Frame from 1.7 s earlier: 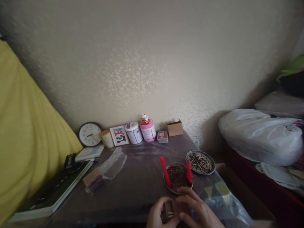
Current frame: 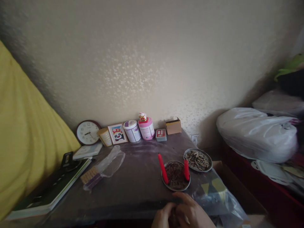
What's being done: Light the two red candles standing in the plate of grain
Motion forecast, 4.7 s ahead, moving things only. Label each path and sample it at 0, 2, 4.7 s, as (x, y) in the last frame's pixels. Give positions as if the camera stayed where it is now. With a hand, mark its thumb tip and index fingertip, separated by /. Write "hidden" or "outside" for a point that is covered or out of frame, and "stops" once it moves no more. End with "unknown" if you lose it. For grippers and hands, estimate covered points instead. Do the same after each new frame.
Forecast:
small brown matchbox: (173, 218) hidden (169, 198)
wooden matchstick: hidden (182, 194) (186, 188)
right hand: (182, 214)/(176, 220) (184, 187)/(182, 194) (186, 183)/(186, 184)

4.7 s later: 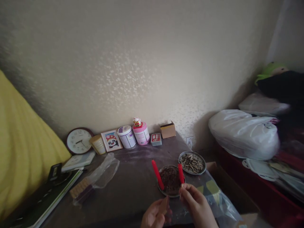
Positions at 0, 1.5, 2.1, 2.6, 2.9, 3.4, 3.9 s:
small brown matchbox: (164, 205) (155, 201) (133, 191) stops
left hand: (159, 213)/(163, 200) (150, 206)/(151, 196) (127, 197)/(131, 193) stops
right hand: (180, 187)/(180, 188) (179, 189)/(179, 191) (183, 186)/(182, 193) (184, 187)/(183, 195) (183, 187)/(182, 195) (182, 187)/(185, 198) (182, 187)/(184, 197)

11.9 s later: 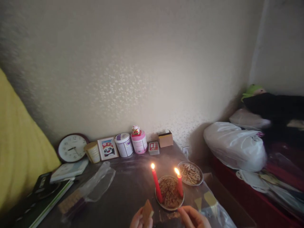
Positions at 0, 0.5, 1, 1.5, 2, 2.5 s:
small brown matchbox: hidden (171, 222) (170, 219) (167, 220) (166, 223) (163, 220)

